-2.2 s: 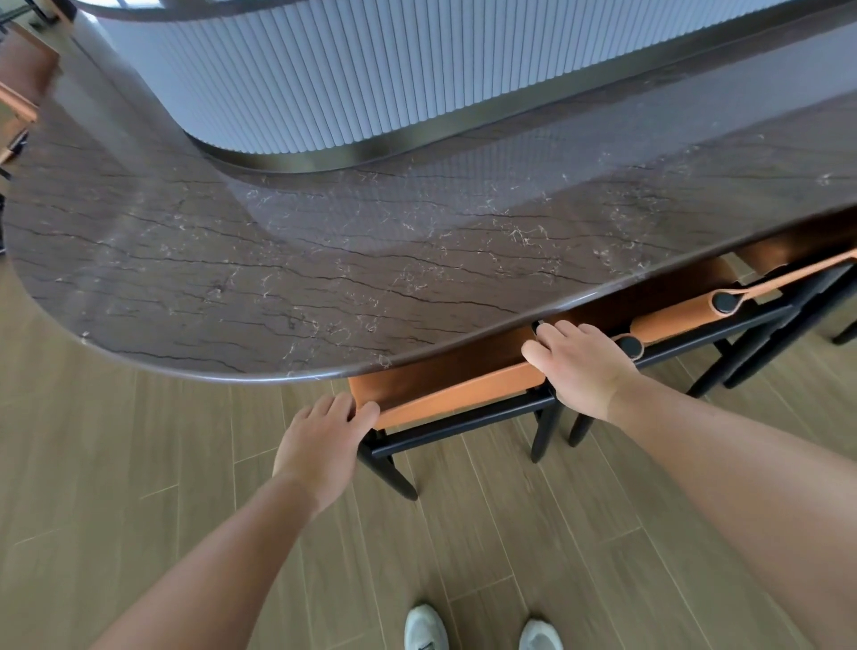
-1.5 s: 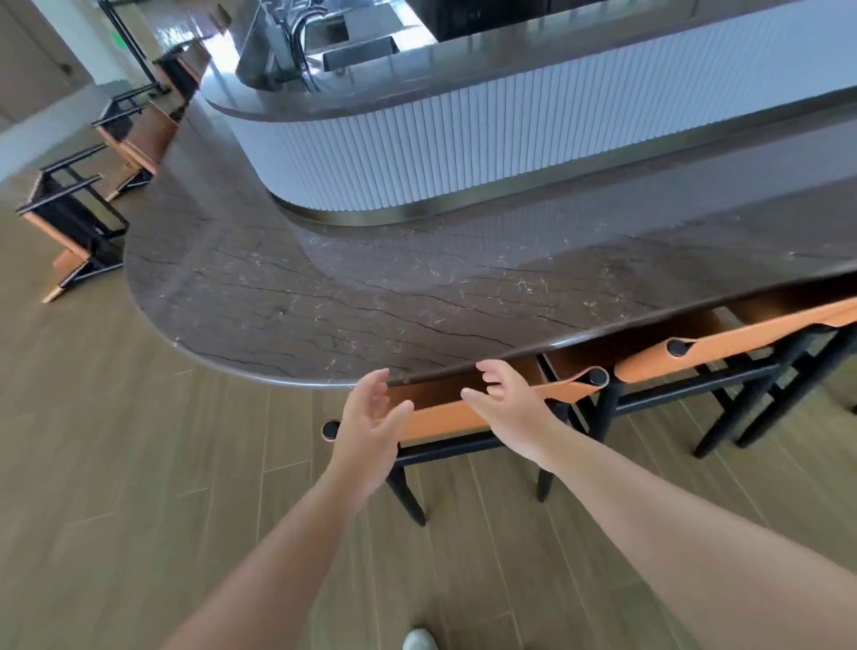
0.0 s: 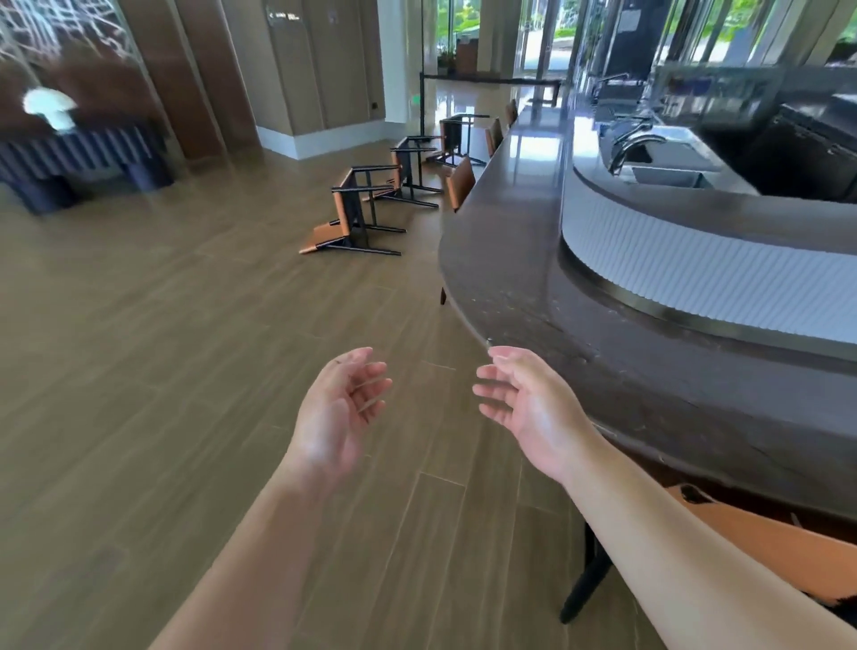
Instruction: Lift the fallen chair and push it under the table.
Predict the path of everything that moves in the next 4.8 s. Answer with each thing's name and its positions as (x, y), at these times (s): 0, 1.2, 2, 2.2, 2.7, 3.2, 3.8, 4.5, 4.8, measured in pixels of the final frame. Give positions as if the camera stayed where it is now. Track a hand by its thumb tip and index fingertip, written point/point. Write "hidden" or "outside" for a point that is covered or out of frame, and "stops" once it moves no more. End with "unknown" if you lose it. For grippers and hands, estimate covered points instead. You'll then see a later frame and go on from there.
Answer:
left hand: (363, 358)/(373, 352) (195, 202)/(204, 198) (72, 162)/(79, 154) (77, 156)/(83, 148) (139, 140)/(145, 135) (174, 121)/(176, 116) (176, 107)/(177, 103) (183, 103)/(183, 98) (190, 101)/(193, 98)
right hand: (497, 362)/(488, 353) (261, 201)/(254, 196) (125, 163)/(118, 161) (129, 149)/(122, 147) (184, 138)/(180, 136) (219, 117)/(215, 117) (212, 110)/(209, 108) (210, 98)/(208, 96) (218, 103)/(216, 102)

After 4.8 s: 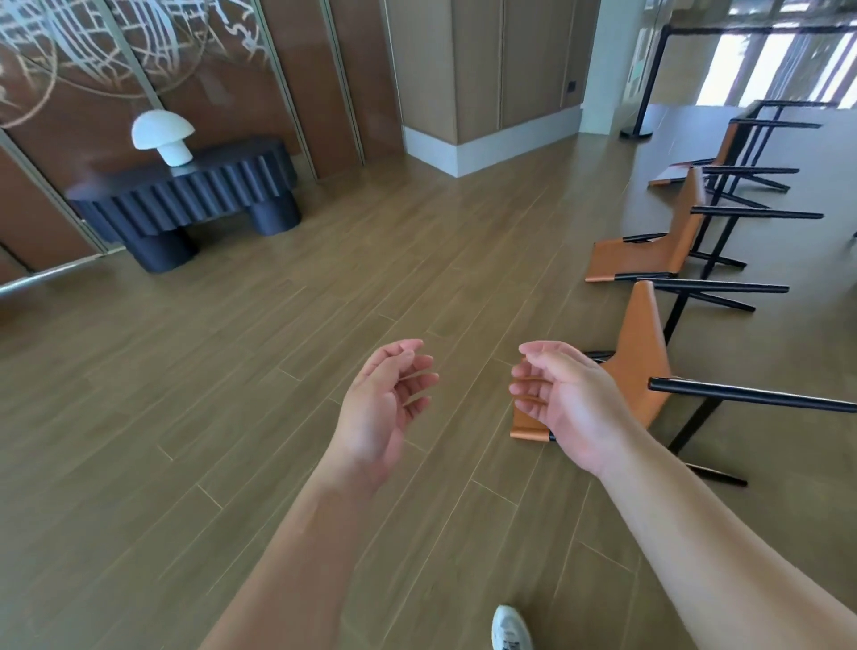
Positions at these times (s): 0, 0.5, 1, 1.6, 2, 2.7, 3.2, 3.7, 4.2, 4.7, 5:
left hand: (407, 358)/(422, 344) (401, 240)/(411, 230) (351, 203)/(360, 197) (380, 148)/(386, 144) (441, 123)/(447, 118) (525, 107)/(532, 108) (555, 126)/(558, 126) (568, 166)/(573, 170) (579, 245)/(585, 247) (556, 339)/(558, 341) (535, 371)/(545, 374)
right hand: (528, 356)/(519, 351) (479, 241)/(470, 233) (411, 192)/(405, 188) (417, 159)/(415, 153) (477, 139)/(475, 135) (544, 132)/(545, 128) (552, 146)/(555, 143) (562, 188)/(567, 185) (571, 266)/(575, 265) (543, 357)/(553, 363) (524, 389)/(536, 393)

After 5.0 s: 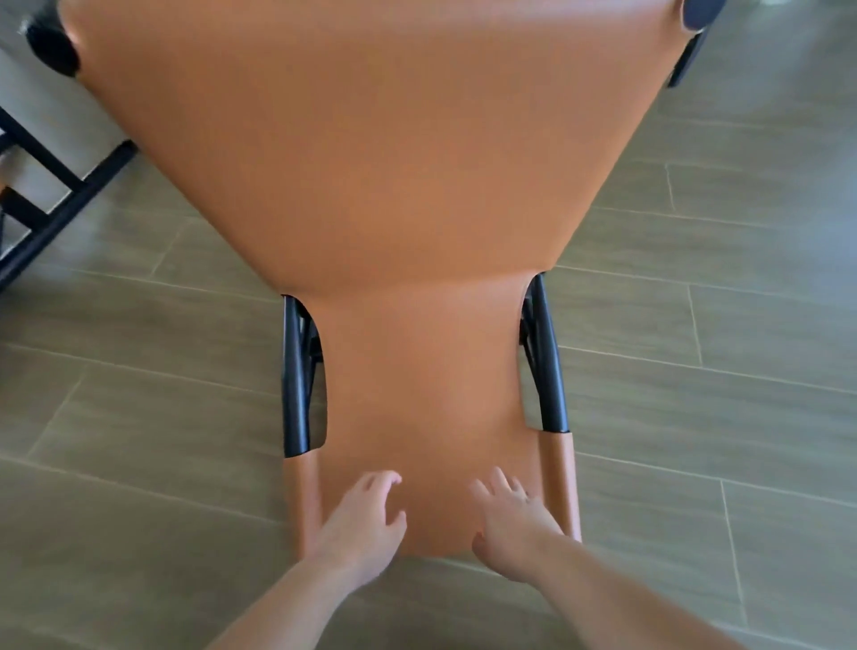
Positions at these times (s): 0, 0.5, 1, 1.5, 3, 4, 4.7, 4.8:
orange leather chair with black frame: (418, 279) (418, 279) (418, 279) (418, 279) (402, 122) outside outside outside
left hand: (405, 508)/(402, 474) (395, 560)/(424, 502) (383, 551)/(421, 495) (387, 551)/(421, 498) (276, 404)/(360, 312) outside outside outside
right hand: (481, 533)/(470, 488) (517, 543)/(476, 486) (498, 543)/(461, 482) (500, 543)/(459, 482) (542, 371)/(466, 307) outside outside outside

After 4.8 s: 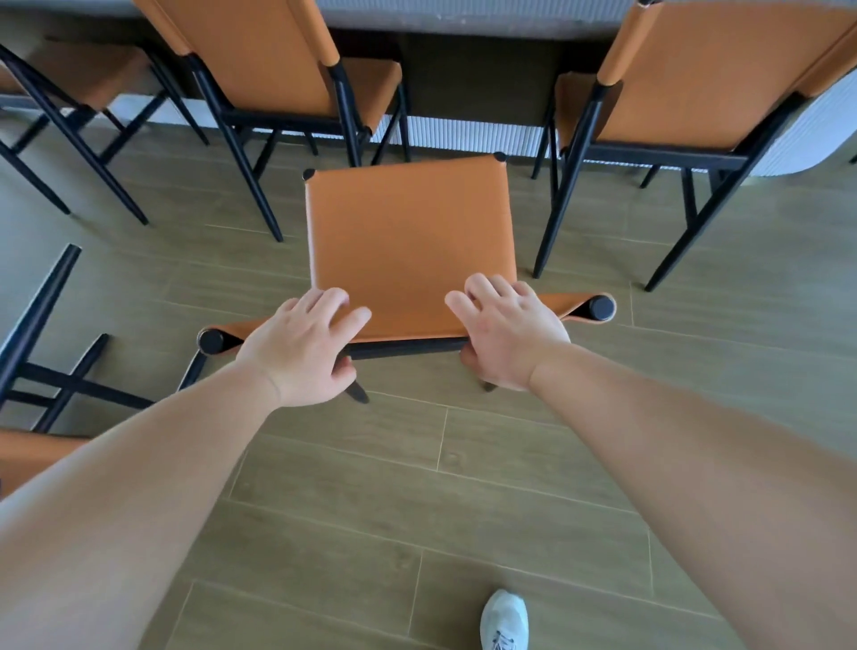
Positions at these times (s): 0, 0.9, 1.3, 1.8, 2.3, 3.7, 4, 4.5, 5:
orange leather chair with black frame: (415, 275) (405, 237) (405, 231) (404, 231) (406, 231) (455, 215) (454, 212) (442, 213) (438, 217)
left hand: (337, 364)/(351, 321) (344, 251)/(356, 215) (347, 240)/(360, 205) (331, 221)/(336, 184) (312, 214)/(326, 188) (360, 190)/(402, 146) (356, 182)/(394, 145) (333, 180)/(367, 146) (301, 173)/(341, 150)
right hand: (468, 347)/(460, 308) (452, 233)/(443, 202) (449, 220)/(443, 190) (467, 218)/(461, 188) (486, 212)/(493, 178) (530, 209)/(532, 192) (521, 202)/(528, 186) (496, 201)/(501, 178) (505, 196)/(511, 178)

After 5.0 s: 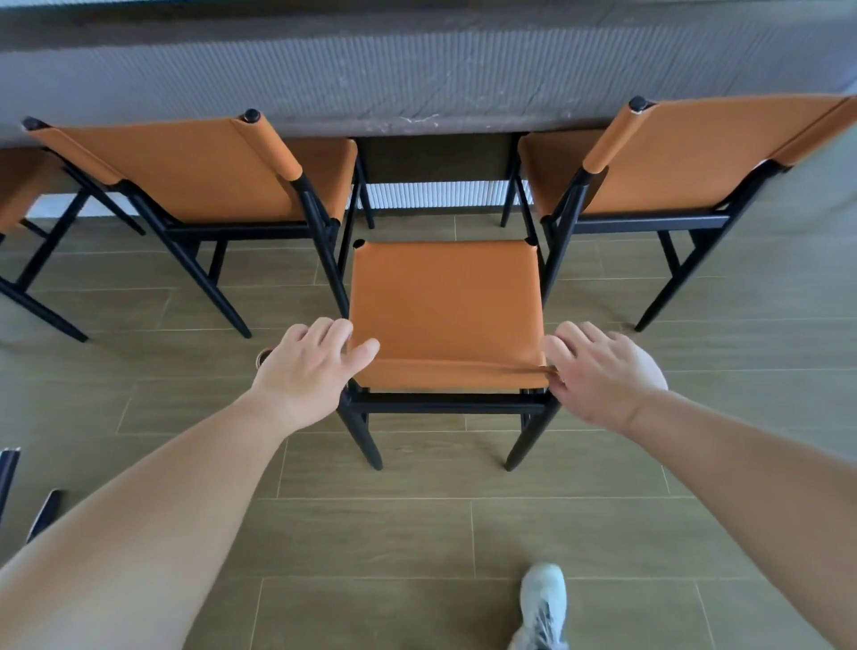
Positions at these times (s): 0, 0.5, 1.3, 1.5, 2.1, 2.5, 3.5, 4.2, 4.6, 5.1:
orange leather chair with black frame: (449, 342) (469, 268) (480, 197) (480, 179) (462, 149) (434, 136) (465, 113) (488, 102) (460, 99) (435, 97)
left hand: (312, 380)/(358, 347) (336, 272)/(381, 223) (366, 207)/(380, 159) (373, 192)/(384, 144) (347, 136)/(356, 104) (325, 111)/(337, 80) (384, 103)/(379, 74) (407, 96)/(399, 59) (374, 91)/(372, 58) (363, 81)/(365, 48)
right hand: (558, 375)/(561, 355) (559, 272)/(551, 227) (572, 184)/(564, 138) (573, 155)/(563, 113) (546, 118)/(542, 89) (512, 110)/(512, 80) (539, 79)/(530, 50) (560, 70)/(548, 45) (534, 75)/(531, 58) (511, 84)/(511, 52)

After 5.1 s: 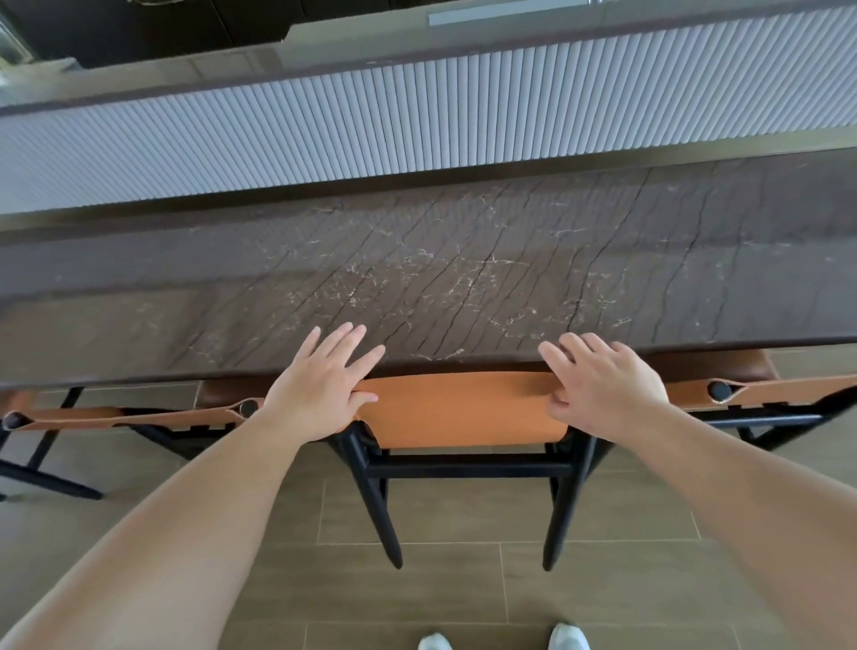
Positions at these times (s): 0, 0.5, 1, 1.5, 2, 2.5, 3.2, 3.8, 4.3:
orange leather chair with black frame: (462, 415) (480, 423) (495, 421) (463, 420) (481, 421) (477, 408) (462, 409) (465, 426) (464, 424)
left hand: (374, 393)/(375, 343) (392, 412)/(393, 357) (409, 418)/(405, 368) (374, 403)/(373, 353) (397, 417)/(394, 369) (394, 398)/(390, 350) (375, 403)/(374, 362) (366, 434)/(365, 415) (336, 434)/(360, 417)
right hand: (558, 398)/(555, 355) (577, 402)/(575, 360) (592, 400)/(593, 362) (553, 411)/(559, 385) (566, 403)/(567, 363) (567, 389)/(571, 359) (557, 402)/(564, 384) (560, 429)/(563, 421) (567, 418)/(566, 414)

